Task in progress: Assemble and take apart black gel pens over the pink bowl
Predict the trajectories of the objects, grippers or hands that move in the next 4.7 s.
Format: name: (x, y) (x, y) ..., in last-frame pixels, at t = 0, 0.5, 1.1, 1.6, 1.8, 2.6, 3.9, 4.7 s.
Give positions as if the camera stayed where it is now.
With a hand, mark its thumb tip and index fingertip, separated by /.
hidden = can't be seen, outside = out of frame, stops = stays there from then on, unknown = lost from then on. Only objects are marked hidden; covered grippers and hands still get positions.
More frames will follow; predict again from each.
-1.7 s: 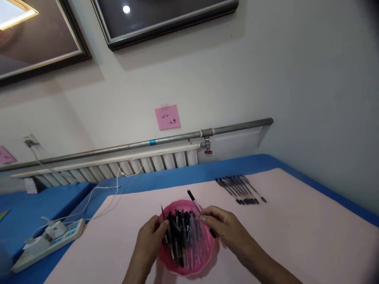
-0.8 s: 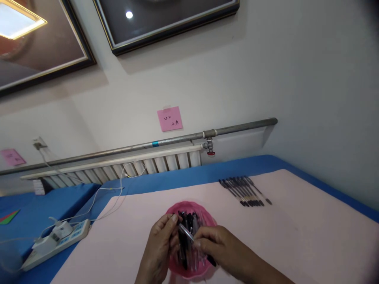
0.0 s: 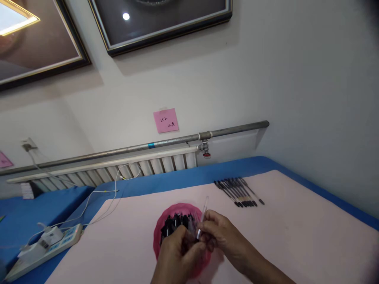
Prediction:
clear gel pen with black ends: hidden hidden hidden hidden hidden (194, 217) (188, 244) (189, 243)
left hand: (197, 238)/(192, 246) (199, 232)/(196, 246) (202, 240)/(197, 252) (178, 225)/(177, 235) (176, 230)/(178, 228) (171, 213)/(175, 228) (168, 213)/(172, 218) (170, 214)/(171, 222)
right hand: (199, 224)/(202, 226) (200, 223)/(203, 225) (199, 228)/(200, 229) (198, 231)/(198, 232) (199, 228)/(197, 231) (207, 220)/(202, 221) (191, 246)/(191, 256) (191, 244)/(193, 250)

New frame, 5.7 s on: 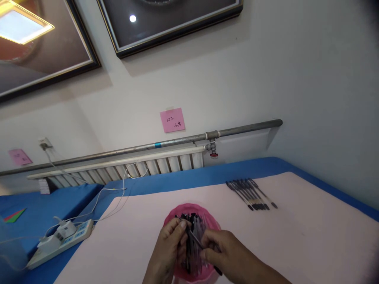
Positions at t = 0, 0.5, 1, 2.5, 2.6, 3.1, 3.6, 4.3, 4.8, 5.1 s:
clear gel pen with black ends: (201, 246) (208, 237) (201, 250) (212, 223) (212, 223) (212, 222) (210, 223) (213, 227) hidden hidden
clear gel pen with black ends: hidden hidden hidden hidden hidden hidden hidden hidden (241, 197) (229, 201)
left hand: (188, 219)/(188, 226) (174, 217)/(169, 229) (185, 217)/(189, 223) (209, 239)/(214, 258) (208, 236)/(214, 256) (209, 235)/(212, 252) (213, 242)/(207, 253) (184, 227)/(181, 239) (184, 232)/(186, 239) (188, 223)/(187, 232)
right hand: (208, 255)/(207, 254) (213, 244)/(213, 245) (207, 257)/(207, 257) (210, 232)/(211, 232) (210, 229)/(210, 229) (210, 228)/(210, 228) (208, 229)/(210, 230) (212, 233)/(212, 234) (247, 207)/(241, 206) (234, 208)/(230, 209)

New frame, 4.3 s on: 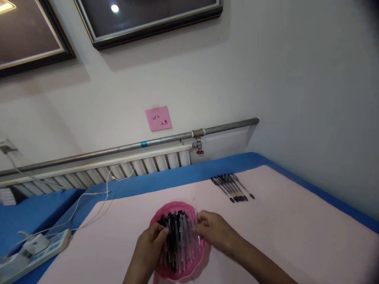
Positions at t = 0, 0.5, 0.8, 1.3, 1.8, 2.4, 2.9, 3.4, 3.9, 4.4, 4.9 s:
clear gel pen with black ends: hidden (223, 190) (212, 196) (178, 240) (184, 240) (184, 243) (183, 243) (184, 241) (187, 239) (194, 237) (185, 246)
left hand: (169, 225)/(166, 237) (169, 230)/(172, 237) (172, 220)/(172, 230) (159, 211)/(157, 227) (166, 215)/(171, 219) (164, 215)/(166, 218) (164, 214)/(167, 218) (166, 215)/(169, 218) (166, 215)/(167, 221) (152, 213)/(146, 228) (175, 219)/(174, 229)
right hand: (195, 228)/(196, 228) (227, 200)/(222, 199) (216, 201)/(213, 203) (195, 256)/(192, 257) (197, 250)/(195, 251) (185, 245)/(183, 252) (184, 241)/(187, 245) (184, 245)/(184, 248) (194, 248)/(194, 243) (198, 239)/(204, 239) (190, 249)/(189, 253)

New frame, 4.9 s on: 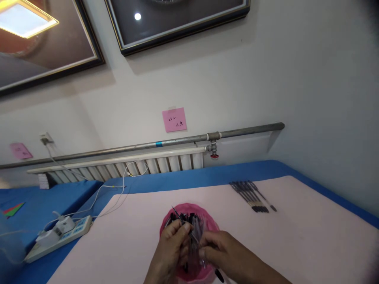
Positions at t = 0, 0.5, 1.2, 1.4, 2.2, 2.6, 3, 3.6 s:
clear gel pen with black ends: (201, 249) (200, 248) (211, 229) (208, 232) (212, 229) (208, 225) (210, 222) (205, 225)
thin black ink refill: (181, 220) (162, 217) (185, 201) (182, 202) hidden hidden hidden hidden
left hand: (191, 221)/(189, 231) (163, 208)/(162, 215) (173, 217)/(172, 221) (178, 215)/(179, 222) (183, 228)/(178, 240) (213, 248)/(210, 256) (210, 238)/(202, 249) (204, 240)/(201, 257)
right hand: (205, 254)/(205, 257) (210, 257)/(210, 259) (214, 232)/(217, 240) (213, 240)/(214, 246) (210, 226)/(211, 229) (206, 223)/(210, 228) (208, 220)/(210, 224) (207, 221)/(209, 225)

